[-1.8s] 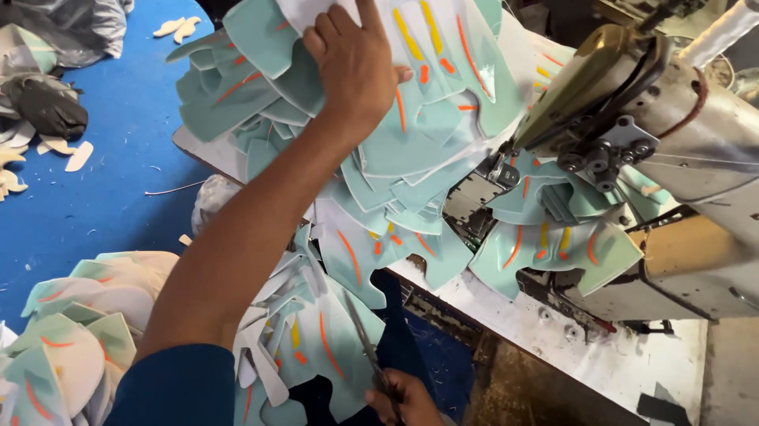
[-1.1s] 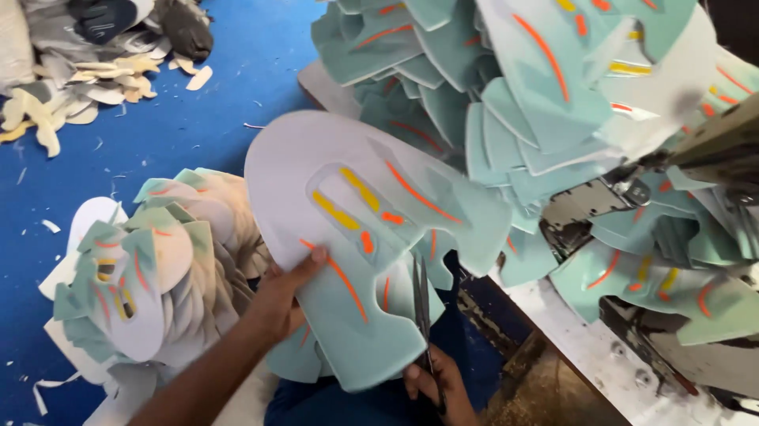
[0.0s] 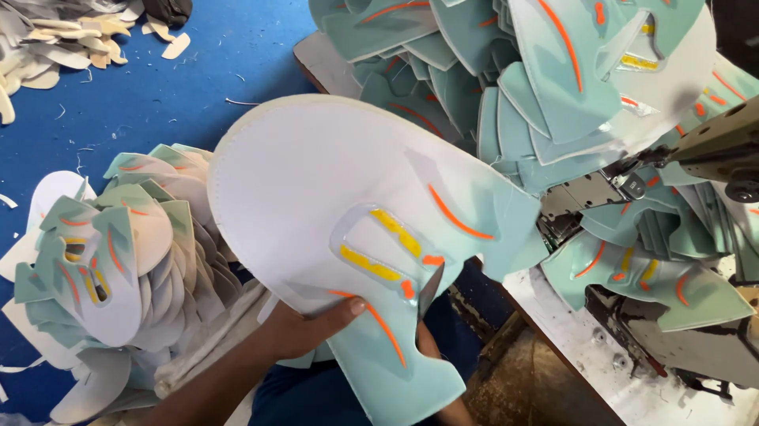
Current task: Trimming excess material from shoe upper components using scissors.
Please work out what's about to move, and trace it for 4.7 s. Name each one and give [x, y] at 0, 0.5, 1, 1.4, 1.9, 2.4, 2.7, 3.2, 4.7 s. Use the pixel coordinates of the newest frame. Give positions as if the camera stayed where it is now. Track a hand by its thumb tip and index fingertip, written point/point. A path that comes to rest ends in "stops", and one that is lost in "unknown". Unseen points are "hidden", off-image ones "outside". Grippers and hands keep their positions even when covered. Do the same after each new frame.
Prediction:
metal scissors: [429, 293] [413, 330] [406, 334] [406, 339] [408, 338] [407, 333] [403, 329] [405, 330] [403, 286]
mint and white shoe upper: [368, 231] [373, 223] [385, 223] [387, 228] [398, 239] [398, 236] [392, 237] [386, 244] [384, 260]
left hand: [355, 306]/[359, 282] [329, 278]/[331, 257] [332, 263]/[335, 238] [331, 263]/[333, 236] [345, 272]/[348, 258] [345, 270]/[348, 257] [342, 270]/[344, 257] [341, 275]/[347, 255] [354, 287]/[355, 253]
right hand: outside/[396, 400] [399, 364]/[394, 352] [389, 372]/[406, 380] [389, 378]/[404, 382] [397, 385]/[389, 367] [393, 381]/[392, 365] [388, 376]/[402, 376] [385, 370]/[397, 372] [387, 346]/[375, 308]

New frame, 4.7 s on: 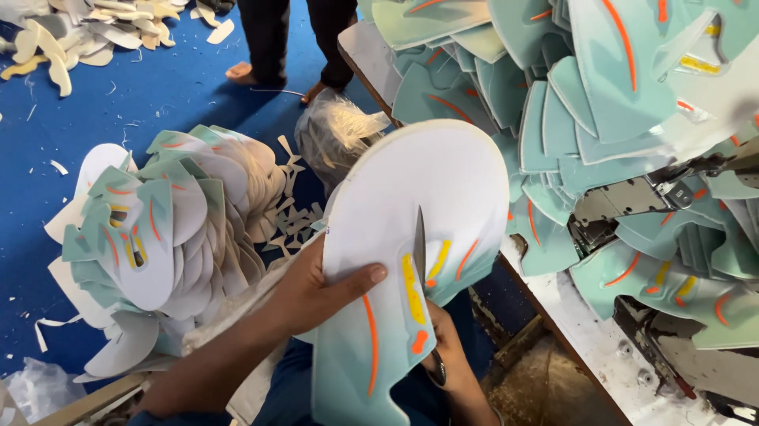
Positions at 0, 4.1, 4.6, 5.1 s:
mint and white shoe upper: [409, 248] [421, 304] [418, 317] [406, 307]
left hand: [377, 272]/[380, 239] [377, 310]/[382, 280] [373, 287]/[372, 276] [366, 269]/[362, 253]

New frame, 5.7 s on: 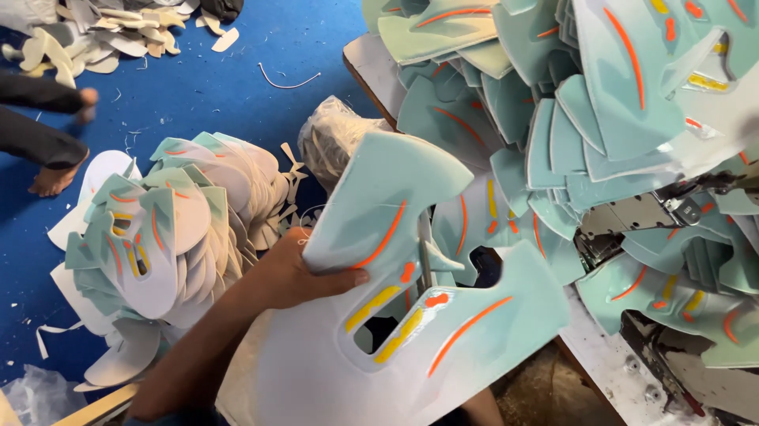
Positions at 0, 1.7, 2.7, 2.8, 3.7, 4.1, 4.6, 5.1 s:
metal scissors: [425, 263] [456, 327] hidden hidden [442, 321] [453, 320] [429, 344] [431, 337]
mint and white shoe upper: [379, 325] [146, 217] stops
mint and white shoe upper: [658, 47] hidden [411, 208] [401, 214] [397, 213] [412, 235] [427, 234] [423, 227]
right hand: [439, 387]/[448, 360] [438, 353]/[437, 361] [414, 371]/[425, 325] [421, 367]/[431, 329] [429, 373]/[428, 336] [423, 362]/[426, 326] [409, 381]/[422, 377] [410, 378]/[425, 378]

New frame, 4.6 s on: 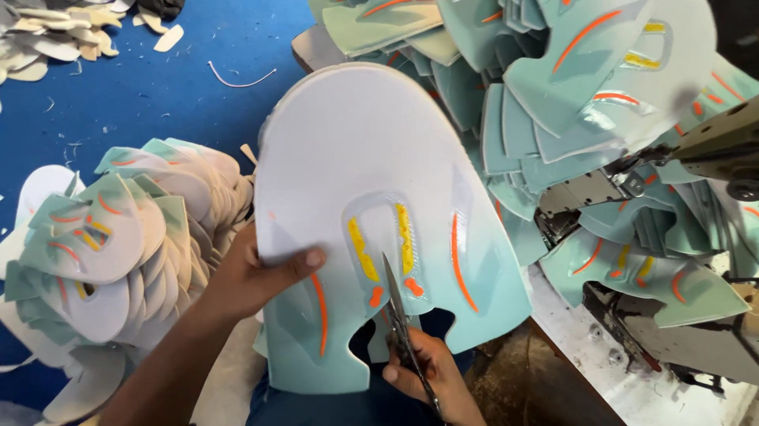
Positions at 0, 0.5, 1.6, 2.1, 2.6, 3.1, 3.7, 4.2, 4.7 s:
metal scissors: [402, 331] [404, 324] [408, 323] [406, 318] [407, 302] [398, 300] [393, 242] [398, 252] [403, 260]
mint and white shoe upper: [379, 225] [381, 220] [393, 245] [384, 248] [378, 257] [368, 262] [368, 237] [358, 260] [375, 275]
left hand: [317, 258]/[321, 234] [320, 248]/[323, 227] [345, 269]/[351, 242] [344, 268]/[350, 241] [346, 291]/[356, 268] [345, 268]/[347, 226] [317, 265]/[309, 209] [309, 280]/[320, 236] [337, 313]/[344, 264]
right hand: [384, 370]/[398, 364] [385, 366]/[401, 364] [390, 376]/[380, 319] [380, 354]/[380, 344] [387, 352]/[380, 328] [372, 349]/[369, 291] [406, 389]/[399, 345] unknown

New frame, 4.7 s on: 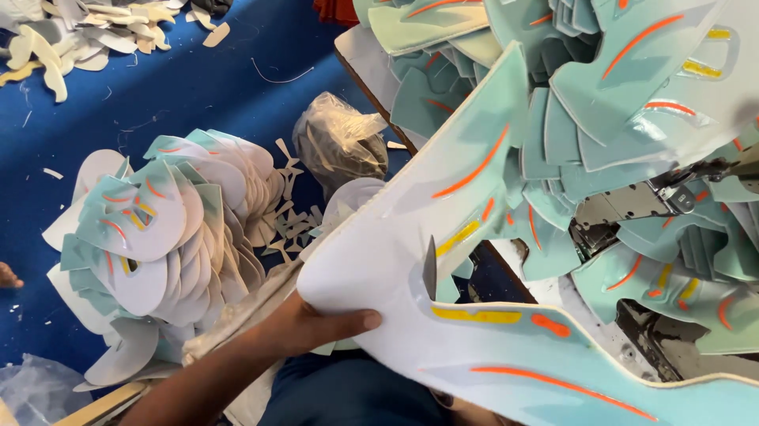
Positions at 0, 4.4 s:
mint and white shoe upper: [409, 284] [386, 322]
left hand: [368, 318]/[379, 270] [360, 277]/[368, 254]
right hand: [419, 417]/[424, 384] outside/[476, 420]

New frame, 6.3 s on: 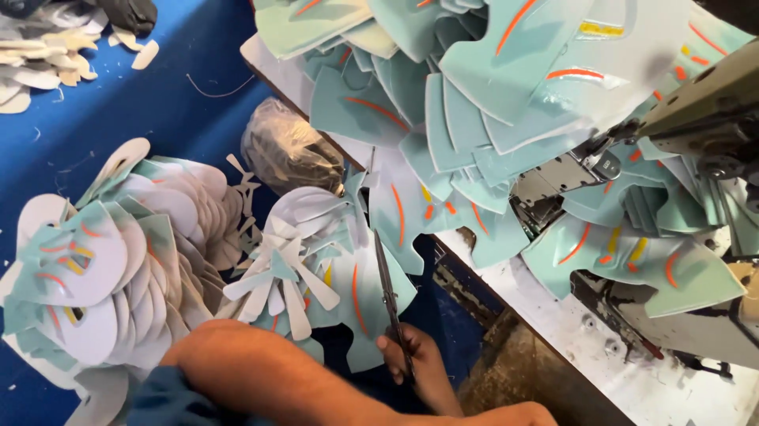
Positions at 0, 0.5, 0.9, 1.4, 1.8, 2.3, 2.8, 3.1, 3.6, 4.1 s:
metal scissors: [391, 308] [395, 313] [400, 309] [395, 321] [406, 289] [412, 302] [416, 318] [398, 410] [395, 290] [416, 286]
mint and white shoe upper: [510, 35] [510, 35] [360, 136] [235, 219] [263, 241] [273, 238] [236, 214] [290, 220] [287, 232] [295, 250]
right hand: [379, 338]/[388, 350] [383, 342]/[395, 356] [389, 341]/[401, 354] [377, 339]/[390, 350] [373, 309]/[399, 302] [391, 326]/[411, 325] [398, 351]/[397, 354] [376, 389]/[382, 359] [386, 376]/[391, 340] [400, 402]/[399, 376]

